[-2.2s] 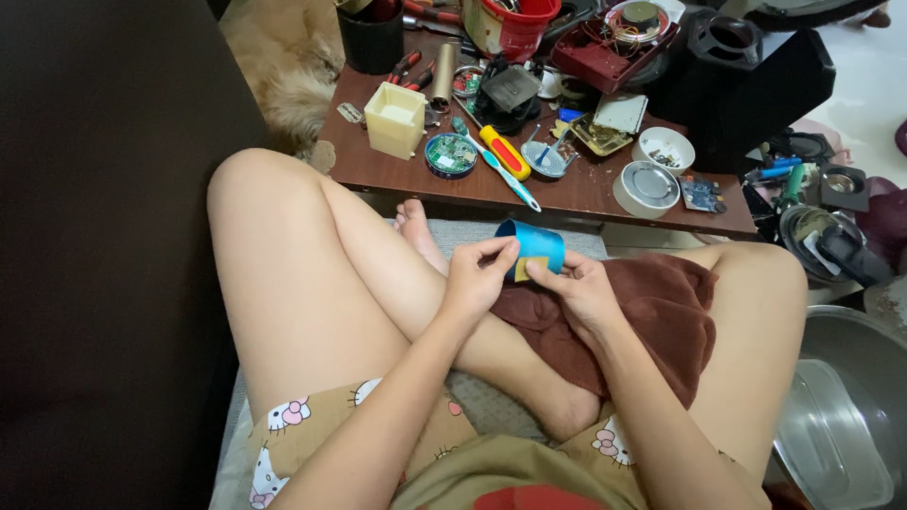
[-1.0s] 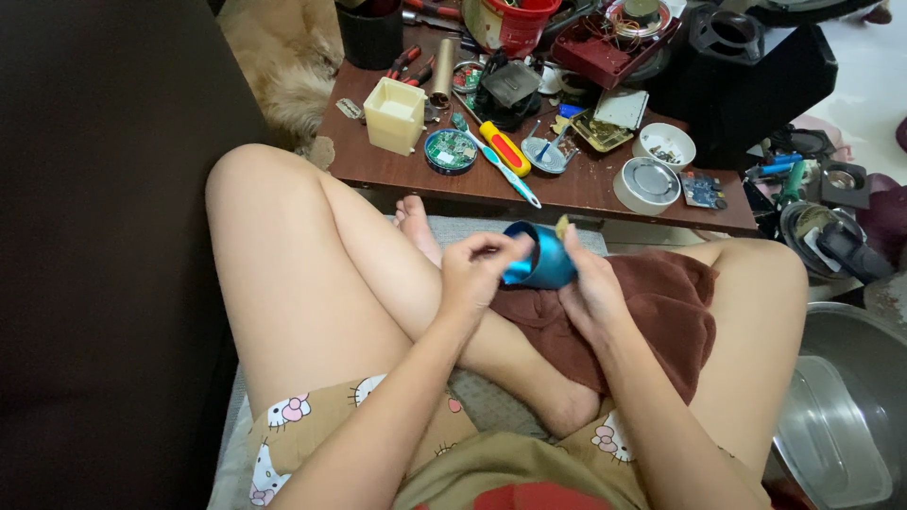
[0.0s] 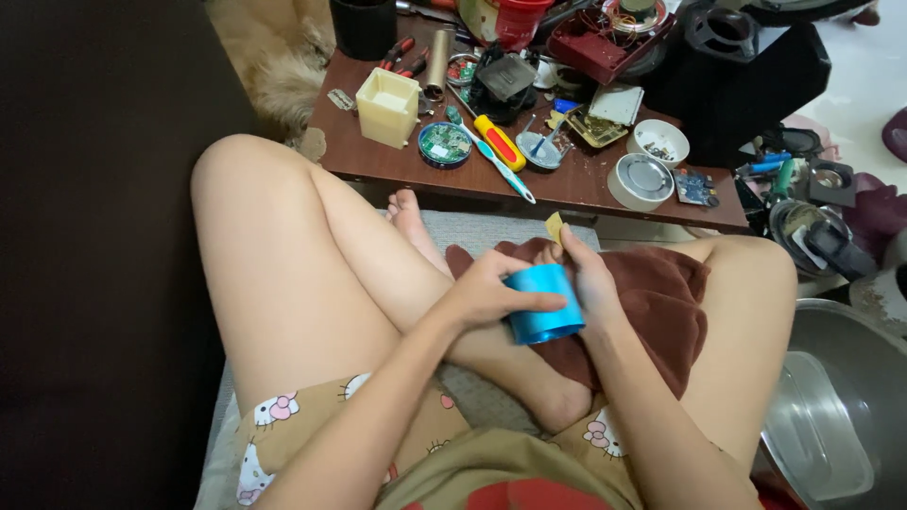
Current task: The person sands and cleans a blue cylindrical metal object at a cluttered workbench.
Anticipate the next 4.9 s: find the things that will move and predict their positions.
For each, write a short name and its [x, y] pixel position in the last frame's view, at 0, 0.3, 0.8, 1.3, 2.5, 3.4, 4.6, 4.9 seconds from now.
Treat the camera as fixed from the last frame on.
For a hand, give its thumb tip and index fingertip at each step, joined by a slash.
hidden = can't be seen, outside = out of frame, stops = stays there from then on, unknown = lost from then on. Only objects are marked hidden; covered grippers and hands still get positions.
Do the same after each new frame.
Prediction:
blue metal cylinder: [544, 303] [507, 245] [499, 252] [505, 251] [508, 242] [514, 234] [516, 243] [517, 243]
small yellow sandpaper piece: [554, 227] [556, 227] [528, 239] [495, 253] hidden [498, 236] [532, 222] hidden
left hand: [555, 303]/[540, 304] [497, 219]/[509, 234] [471, 201]/[504, 221] [469, 203]/[498, 224] [473, 195]/[509, 224] [482, 195]/[509, 227] [532, 223]/[524, 266] [538, 236]/[522, 266]
right hand: [565, 228]/[562, 258] [572, 229]/[562, 252] [531, 248]/[534, 272] [499, 251]/[531, 234] [488, 266]/[491, 232] [496, 266]/[494, 245] [530, 253]/[535, 225] [526, 254]/[526, 226]

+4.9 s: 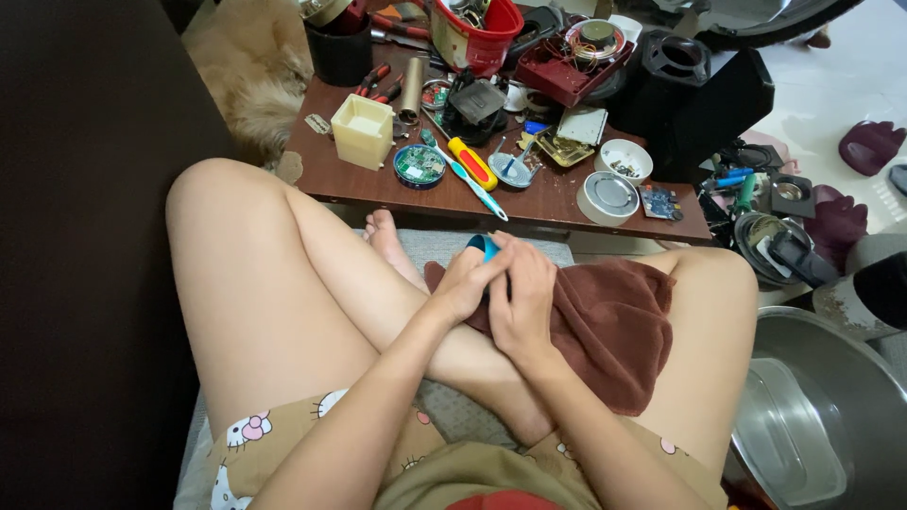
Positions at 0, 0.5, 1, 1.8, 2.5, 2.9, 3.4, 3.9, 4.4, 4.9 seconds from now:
blue metal cylinder: [489, 256] [482, 259] [443, 234] [444, 235] [484, 253] [486, 251] [487, 247] [484, 258] stops
small yellow sandpaper piece: hidden hidden hidden [508, 282] [486, 255] [471, 249] [469, 245] hidden hidden hidden
left hand: [508, 249]/[496, 279] [439, 212]/[452, 245] [410, 204]/[407, 213] [415, 217]/[439, 225] [471, 229]/[485, 250] [457, 223]/[468, 241] [456, 220]/[476, 240] [472, 224]/[489, 234] [473, 226]/[483, 246] [474, 226]/[488, 243]
right hand: [496, 267]/[496, 240] [481, 273]/[476, 249] [544, 252]/[544, 234] [490, 271]/[490, 263] [488, 260]/[503, 246] [473, 274]/[470, 253] [473, 275]/[468, 251] [478, 264]/[478, 231] [478, 274]/[477, 244] [481, 271]/[478, 243]

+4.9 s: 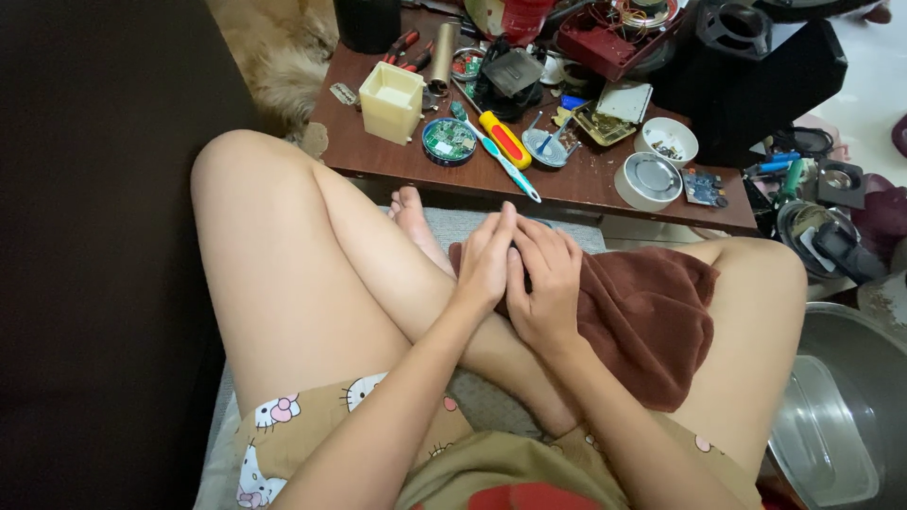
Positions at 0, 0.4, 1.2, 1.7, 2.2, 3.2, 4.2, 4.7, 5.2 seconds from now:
small yellow sandpaper piece: hidden [508, 219] [513, 218] [516, 217] [514, 218] [518, 217] [530, 219] [527, 220] hidden
left hand: [506, 207]/[518, 225] [492, 203]/[507, 224] [506, 207]/[518, 229] [503, 206]/[518, 232] [495, 203]/[511, 238] [491, 200]/[506, 225] [500, 201]/[503, 227] [503, 201]/[504, 233] [502, 202]/[500, 252]
right hand: [513, 255]/[511, 226] [509, 258]/[506, 226] [511, 255]/[508, 228] [514, 253]/[513, 227] [517, 251]/[518, 226] [491, 267]/[523, 223] [489, 269]/[538, 215] [490, 270]/[532, 222] [490, 277]/[535, 218]

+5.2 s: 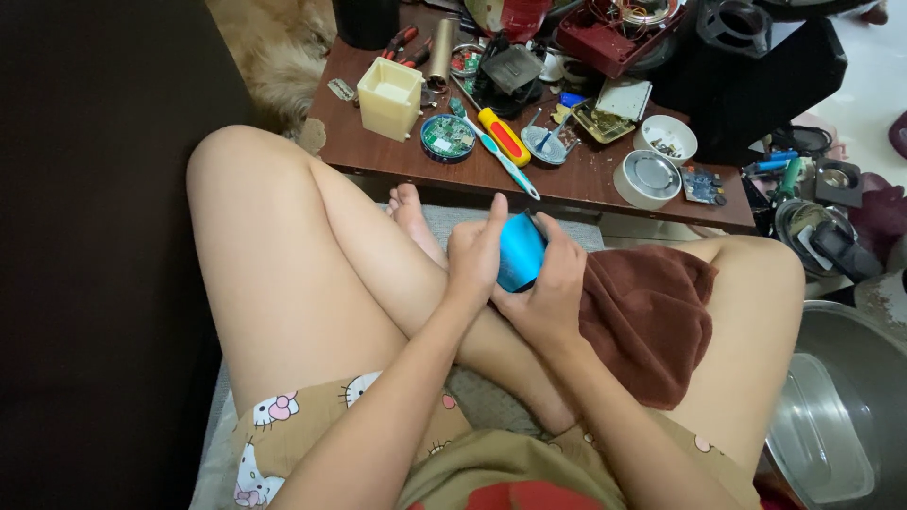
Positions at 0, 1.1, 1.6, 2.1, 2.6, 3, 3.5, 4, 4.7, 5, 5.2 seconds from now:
blue metal cylinder: [520, 252] [519, 252] [520, 253] [518, 250] [520, 239] [519, 229] [533, 230] [531, 223] [519, 222] [496, 217] [504, 220]
left hand: [502, 199]/[500, 250] [526, 213]/[512, 242] [525, 217]/[508, 244] [509, 210]/[515, 235] [506, 205]/[515, 226] [515, 210]/[524, 226] [544, 239]/[540, 251] [550, 246]/[534, 250] [554, 277]/[543, 250] [500, 215]/[517, 209] [508, 210]/[529, 213]
right hand: [490, 275]/[536, 216] [500, 271]/[529, 215] [497, 273]/[534, 214] [485, 271]/[541, 211] [489, 263]/[553, 214] [504, 262]/[563, 218] [565, 226]/[557, 221] [569, 223]/[562, 221] [562, 226]/[555, 212] [505, 251]/[523, 204] [520, 242]/[539, 201]

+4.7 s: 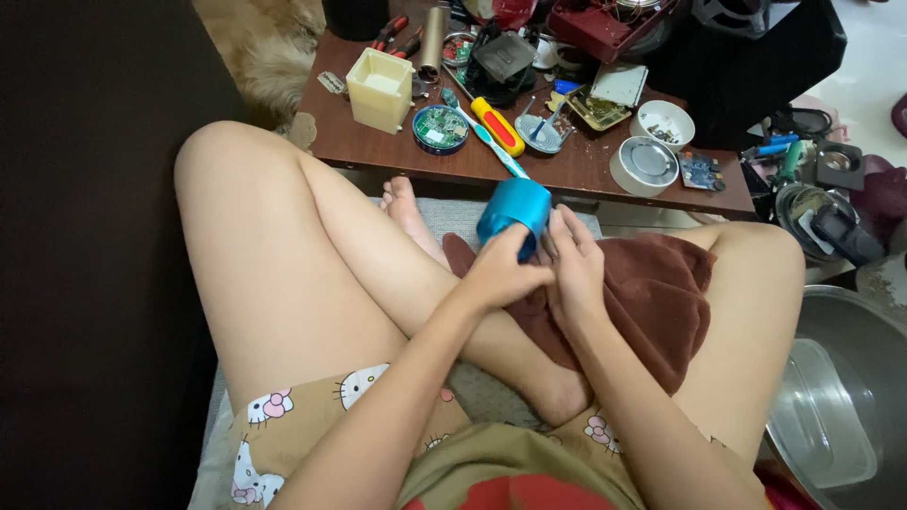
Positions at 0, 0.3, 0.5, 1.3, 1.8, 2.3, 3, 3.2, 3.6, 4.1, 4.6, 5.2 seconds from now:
blue metal cylinder: [514, 215] [492, 211] [500, 213] [511, 216] [510, 216] [516, 233] [517, 235] [516, 236] [513, 235] [508, 231] [506, 230] [516, 228]
small yellow sandpaper piece: hidden [512, 197] [526, 194] [489, 213] [495, 231] [501, 246] [522, 228] [515, 232] [538, 225] [518, 232] [513, 238] [520, 227]
left hand: [551, 270]/[540, 243] [496, 208]/[513, 202] [503, 203]/[525, 206] [500, 192]/[521, 219] [494, 194]/[518, 220] [491, 194]/[513, 217] [505, 198]/[515, 219] [506, 199]/[512, 220] [513, 206]/[499, 211] [508, 206]/[505, 221] [505, 205]/[499, 215] [491, 204]/[501, 219]
right hand: [559, 218]/[552, 205] [501, 245]/[518, 196] [516, 236]/[534, 193] [505, 249]/[505, 221] [504, 247]/[501, 224] [492, 251]/[517, 232] [511, 230]/[516, 228] [506, 235]/[511, 231] [527, 223]/[517, 224] [509, 237]/[514, 237] [504, 241]/[512, 235] [512, 230]/[518, 242]

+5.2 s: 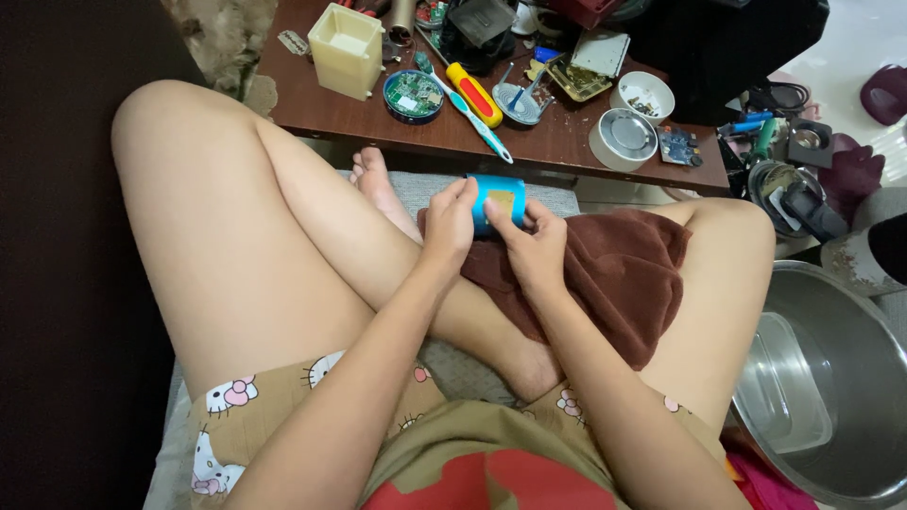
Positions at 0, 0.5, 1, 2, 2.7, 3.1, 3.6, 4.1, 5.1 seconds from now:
small yellow sandpaper piece: [500, 203] [507, 200] [502, 204] [503, 201] [494, 204] [506, 193] [510, 204] [522, 188] [523, 199]
left hand: [471, 178]/[481, 195] [475, 179]/[472, 206] [474, 179]/[469, 208] [472, 179]/[472, 206] [469, 175]/[471, 204] [470, 180]/[478, 204] [493, 189]/[498, 204] [487, 189]/[491, 200] [494, 187]/[497, 192]
right hand: [492, 206]/[498, 219] [499, 204]/[497, 204] [492, 208]/[498, 216] [495, 204]/[496, 211] [486, 207]/[494, 205] [497, 196]/[494, 208] [500, 209]/[503, 197] [514, 192]/[503, 198] [517, 193]/[512, 186]

